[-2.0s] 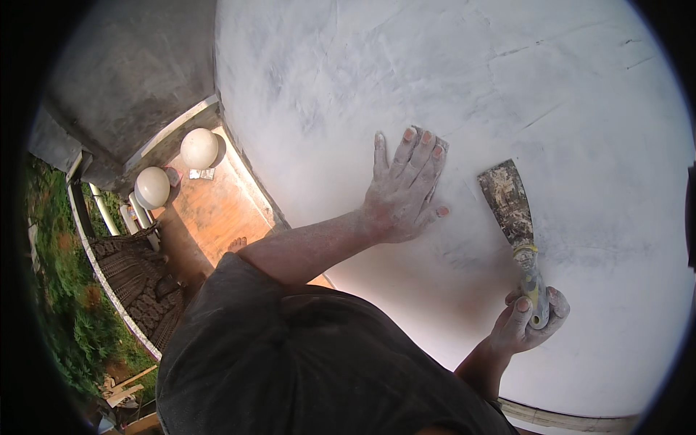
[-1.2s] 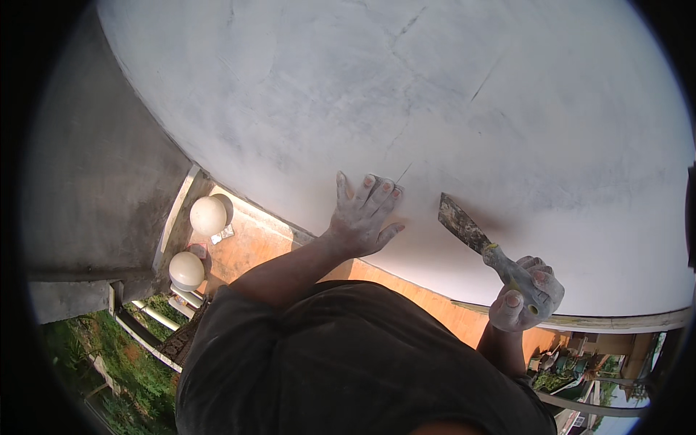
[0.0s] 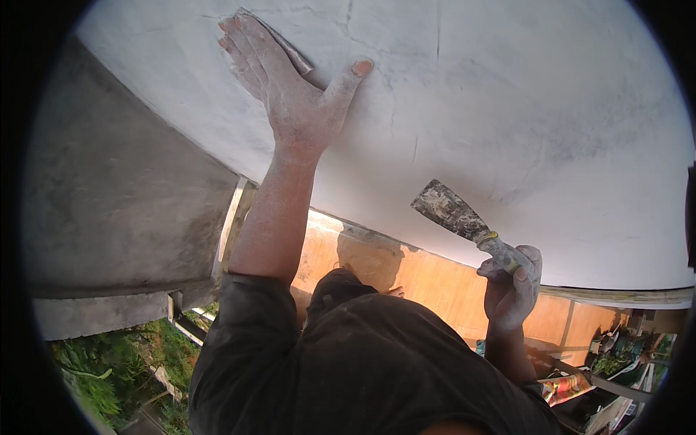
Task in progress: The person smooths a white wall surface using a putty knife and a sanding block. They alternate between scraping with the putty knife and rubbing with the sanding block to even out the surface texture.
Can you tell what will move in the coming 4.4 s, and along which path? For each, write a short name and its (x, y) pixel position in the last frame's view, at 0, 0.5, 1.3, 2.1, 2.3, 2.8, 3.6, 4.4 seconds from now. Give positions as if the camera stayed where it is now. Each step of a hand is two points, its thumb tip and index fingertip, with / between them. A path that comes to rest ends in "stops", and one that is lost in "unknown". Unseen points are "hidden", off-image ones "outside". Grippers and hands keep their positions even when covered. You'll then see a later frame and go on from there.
metal putty knife: (478, 233) (421, 221) (376, 205) (372, 207) (370, 196) (378, 199) (379, 196) (390, 196)
flat sandpaper sanding block: (274, 45) (277, 61) hidden (250, 74) (253, 73) (259, 72) (271, 71) (273, 71)
left hand: (378, 80)/(246, 37) (348, 112)/(249, 41) unknown
right hand: (519, 270)/(519, 245) (405, 249)/(404, 221) (384, 215)/(376, 195) (380, 207)/(367, 196) (376, 207)/(363, 195) (385, 208)/(368, 193) (390, 204)/(368, 189) (395, 199)/(373, 184)

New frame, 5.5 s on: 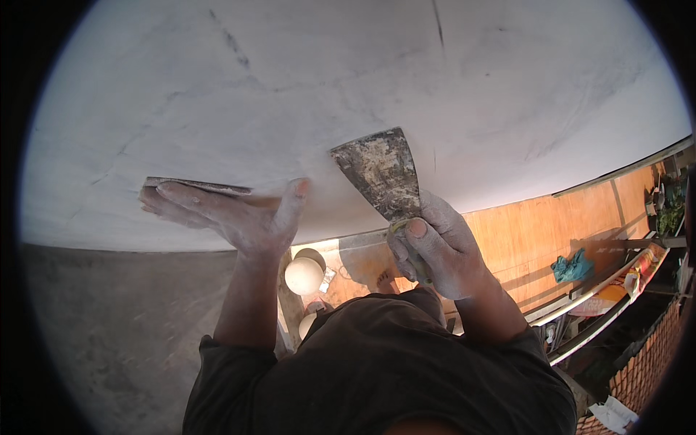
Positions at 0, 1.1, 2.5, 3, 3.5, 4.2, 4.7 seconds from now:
metal putty knife: (399, 210) (389, 245) (422, 210) (415, 215) (427, 209) (412, 217) (402, 216)
flat sandpaper sanding block: (197, 186) (197, 182) (193, 192) (189, 202) hidden hidden (186, 209)
left hand: (312, 183)/(160, 189) (302, 173)/(162, 180) (293, 183)/(151, 190) (283, 193)/(149, 201) unknown
right hand: (413, 215)/(378, 207) (390, 258)/(377, 232) (403, 215)/(414, 184) (392, 219)/(402, 187) (398, 210)/(409, 176) (395, 222)/(401, 192) (382, 224)/(388, 194)

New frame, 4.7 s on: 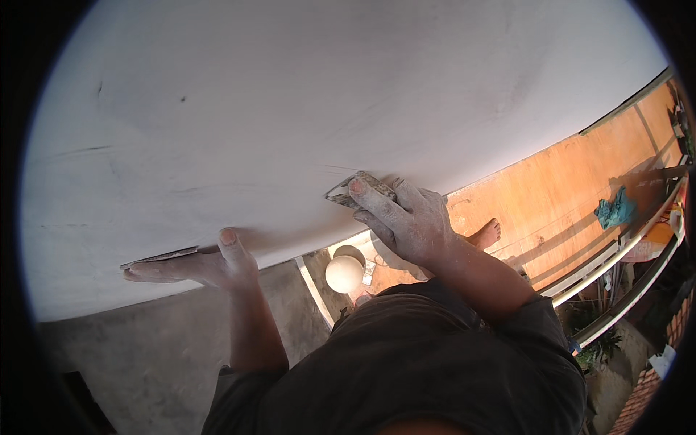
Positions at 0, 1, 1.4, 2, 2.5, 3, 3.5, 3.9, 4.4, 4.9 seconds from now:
metal putty knife: (382, 203) (363, 186) (379, 185) (349, 177) (301, 150) (325, 130) (144, 95) (238, 124) (471, 227) (471, 185)
flat sandpaper sanding block: (160, 257) (161, 247) (163, 245) (171, 234) (176, 225) (184, 210) (196, 201) (209, 198) (210, 236) (393, 258)
left hand: (230, 226)/(134, 268) (240, 216)/(135, 253) (244, 209)/(137, 249) unknown
right hand: (365, 217)/(355, 184) (349, 210)/(334, 167) (348, 207)/(336, 158) (323, 194)/(295, 137) (285, 167)/(234, 94) (308, 155)/(265, 79) (174, 131)/(103, 98) (258, 183)/(193, 140) (458, 234)/(471, 175) (467, 183)/(468, 139)

